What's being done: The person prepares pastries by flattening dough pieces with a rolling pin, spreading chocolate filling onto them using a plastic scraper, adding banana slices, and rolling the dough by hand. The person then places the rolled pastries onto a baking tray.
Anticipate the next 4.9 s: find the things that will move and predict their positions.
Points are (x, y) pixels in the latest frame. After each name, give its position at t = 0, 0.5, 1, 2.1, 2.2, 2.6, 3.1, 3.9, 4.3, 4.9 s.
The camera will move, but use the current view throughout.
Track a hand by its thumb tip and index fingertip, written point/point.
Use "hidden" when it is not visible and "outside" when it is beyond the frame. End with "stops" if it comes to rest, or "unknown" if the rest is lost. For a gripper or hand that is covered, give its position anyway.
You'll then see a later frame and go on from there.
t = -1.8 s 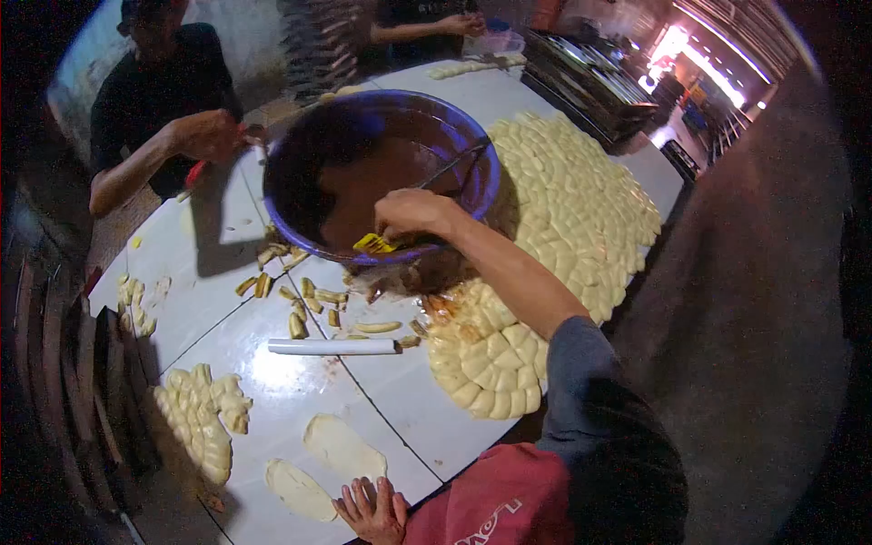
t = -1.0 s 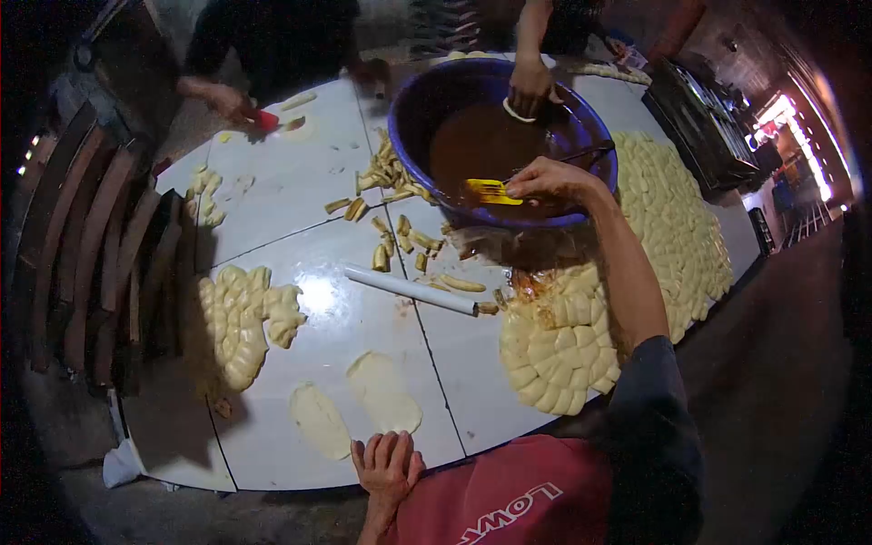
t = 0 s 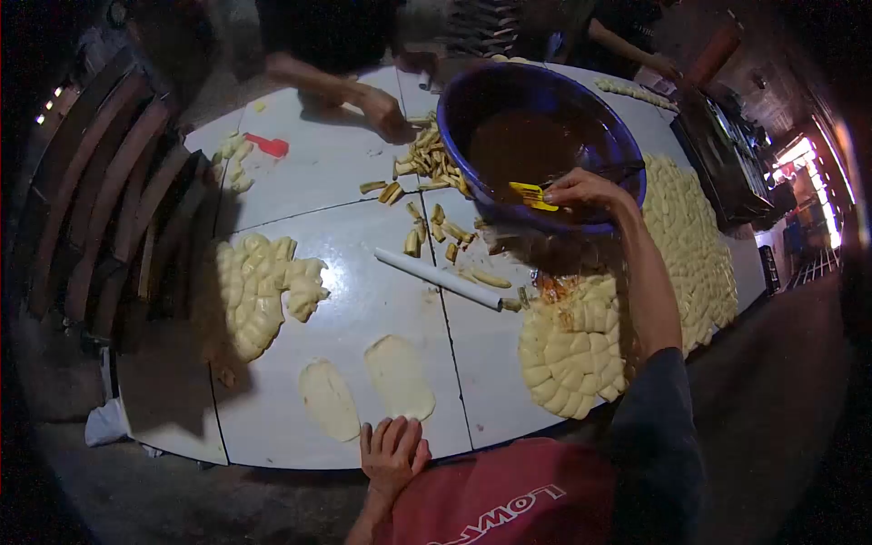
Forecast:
yellow plastic scraper: (535, 198) (521, 214) (406, 392) (479, 298) (520, 227) (524, 198) (533, 192) (328, 420) (319, 420) (344, 415)
left hand: (421, 444)/(413, 423) (421, 440)/(412, 421) (419, 440)/(412, 421) (418, 438)/(411, 422) (418, 439)/(413, 424) (416, 441)/(413, 426) (417, 440)/(413, 424) (366, 448)/(352, 437) (362, 449)/(353, 439) (359, 449)/(350, 437)
right hand: (541, 200)/(541, 202) (539, 210)/(533, 203) (439, 382)/(432, 369) (509, 295)/(508, 287) (545, 226)/(541, 221) (535, 206)/(533, 195) (542, 193)/(541, 195) (368, 403)/(360, 395) (373, 404)/(356, 399) (377, 407)/(376, 399)

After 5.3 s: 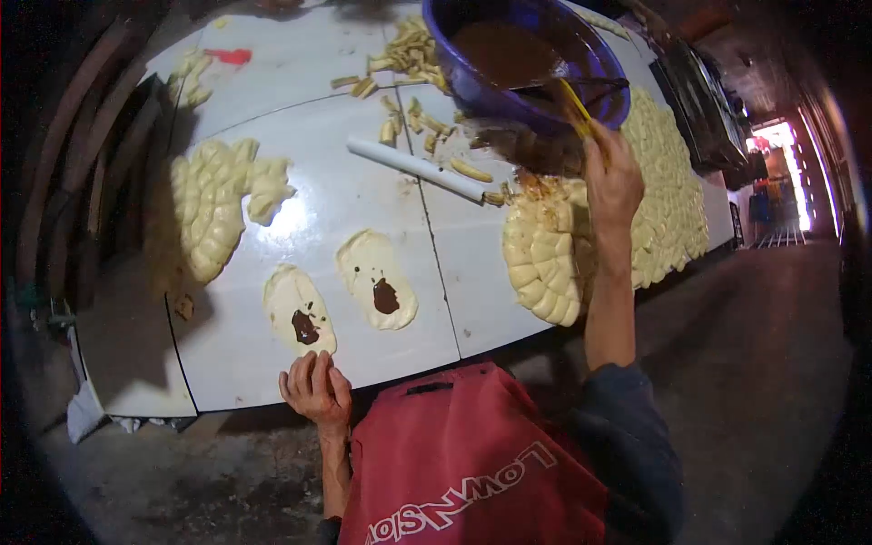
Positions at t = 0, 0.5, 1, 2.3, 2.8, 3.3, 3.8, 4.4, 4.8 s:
yellow plastic scraper: (576, 109) (585, 138) (545, 192) (545, 192) (546, 195) (525, 250) (485, 287) (484, 283) (535, 250)
banana slice: (436, 125) (436, 125) (436, 125) (456, 275) (461, 281) (462, 279) (461, 280) (460, 281) (479, 282)
left hand: (330, 369)/(322, 354) (330, 370)/(323, 353) (331, 370)/(323, 354) (332, 367)/(323, 353) (423, 344)/(426, 322) (463, 327)/(463, 291) (465, 326)/(463, 289) (459, 317)/(463, 284) (471, 289)/(473, 274)
right hand: (589, 140)/(593, 120) (593, 162)/(597, 157) (467, 180)/(474, 157) (459, 282)/(470, 273) (553, 212)/(564, 206) (528, 288)/(529, 275) (493, 321)/(496, 306) (499, 316)/(501, 297) (539, 283)/(541, 270)

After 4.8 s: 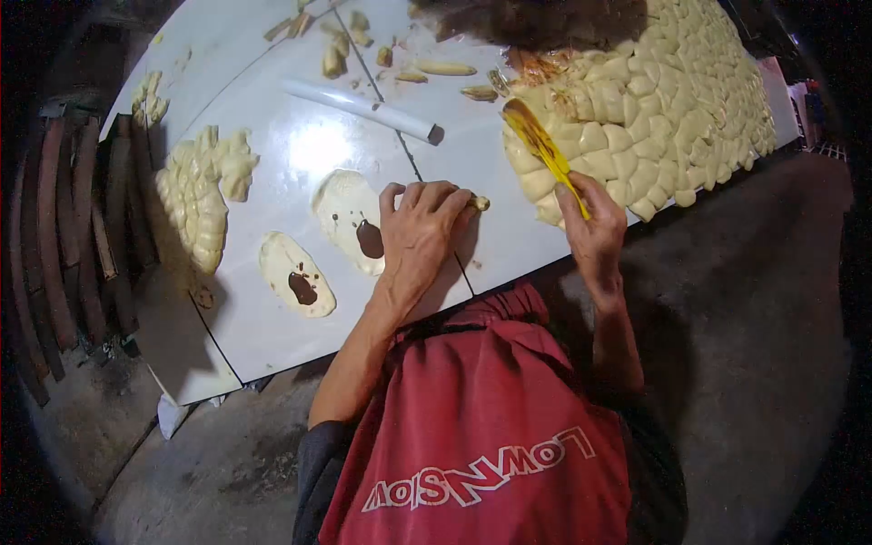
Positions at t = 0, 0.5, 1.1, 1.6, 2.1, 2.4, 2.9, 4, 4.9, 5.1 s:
yellow plastic scraper: (545, 150) (519, 207) (587, 133) stops
wide flattened dough piece: (350, 218) (350, 218) (350, 218) (350, 218) (350, 218) (345, 231) (338, 230) (330, 223) (319, 215) (325, 221)
banana slice: (476, 203) (493, 148) (428, 199) (380, 241) (374, 244) (374, 244) hidden hidden hidden hidden
left hand: (469, 213)/(466, 195) (478, 157)/(479, 134) (454, 161)/(452, 152) (362, 260)/(366, 248) (366, 293)/(365, 277) (371, 280)/(367, 273) (361, 265)/(350, 255) (338, 255)/(339, 240) (316, 250)/(311, 229) (348, 235)/(312, 194)
right hand: (560, 194)/(560, 175) (572, 224)/(561, 206) (507, 192)/(505, 172) (423, 229)/(409, 214) (406, 260)/(391, 246) (399, 256)/(392, 246) (381, 230)/(368, 214) (374, 239)/(369, 225) (361, 200)/(357, 184) (355, 239)/(327, 186)

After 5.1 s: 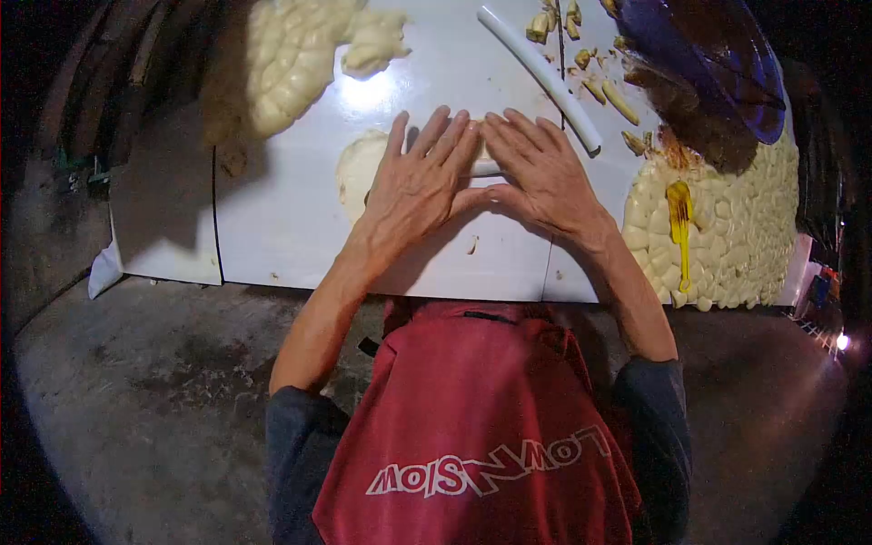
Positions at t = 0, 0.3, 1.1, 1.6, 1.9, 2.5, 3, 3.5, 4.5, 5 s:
wide flattened dough piece: (481, 161) (486, 151) (481, 135) (482, 127) (477, 122) (491, 140) (504, 138) stops
narrow flattened dough piece: (358, 170) (358, 170) (358, 170) (358, 170) (358, 170) (358, 170) (358, 170) (358, 170) (400, 182) (397, 175)
banana slice: hidden hidden hidden hidden hidden hidden (576, 212) (479, 200) (420, 209) hidden
left hand: (477, 186)/(468, 125) (461, 176)/(458, 121) (453, 157)/(460, 140) (454, 143)/(466, 123) (456, 130)/(461, 110) (461, 142)/(472, 133) (439, 165)/(448, 131) (364, 214)/(360, 197) (398, 238)/(398, 227) (364, 206)/(363, 191)
right hand: (486, 195)/(489, 128) (509, 186)/(505, 131) (508, 154)/(507, 137) (510, 148)/(501, 124) (504, 140)/(495, 110) (520, 153)/(512, 134) (583, 230)/(592, 213) (501, 213)/(503, 197) (437, 232)/(437, 220) (443, 198)/(436, 180)

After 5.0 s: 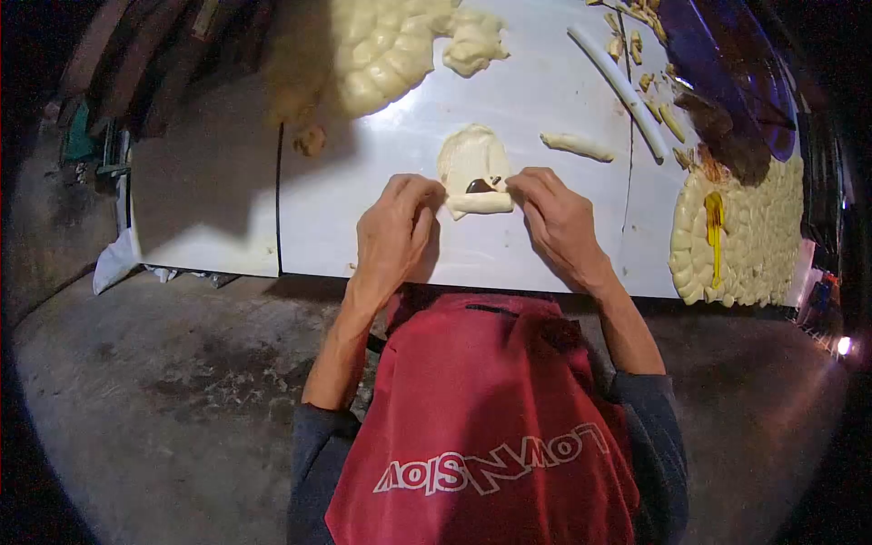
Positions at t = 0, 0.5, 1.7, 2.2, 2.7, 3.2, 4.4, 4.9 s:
narrow flattened dough piece: (476, 174) (473, 171) (474, 156) (472, 157) (466, 148) (469, 136) (469, 116) (595, 111)
left hand: (434, 205)/(433, 189) (452, 208)/(448, 194) (434, 173)/(430, 157) (465, 196)/(455, 131) (445, 181)/(448, 160) (444, 158)/(445, 136) (448, 128)/(444, 114) (562, 113)/(565, 99)
right hand: (518, 201)/(513, 182) (500, 209)/(506, 196) (517, 172)/(520, 155) (492, 193)/(494, 133) (502, 178)/(503, 155) (498, 158)/(494, 130) (488, 128)/(488, 110) (619, 121)/(613, 109)

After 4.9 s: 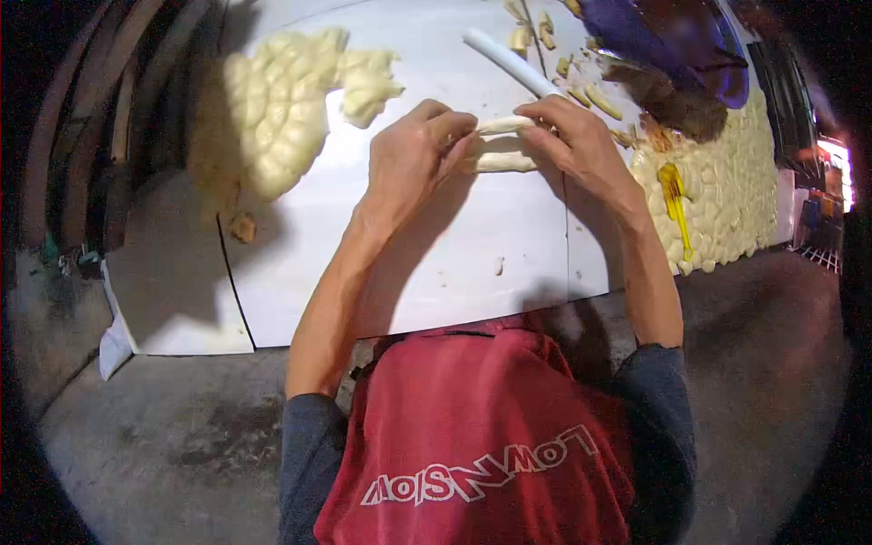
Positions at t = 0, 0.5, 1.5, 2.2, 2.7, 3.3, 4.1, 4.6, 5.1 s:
narrow flattened dough piece: (501, 127) (499, 154) hidden hidden hidden hidden hidden hidden hidden
left hand: (466, 140)/(467, 123) (465, 159)/(462, 157) unknown
right hand: (530, 129)/(524, 116) (526, 178)/(525, 158) unknown

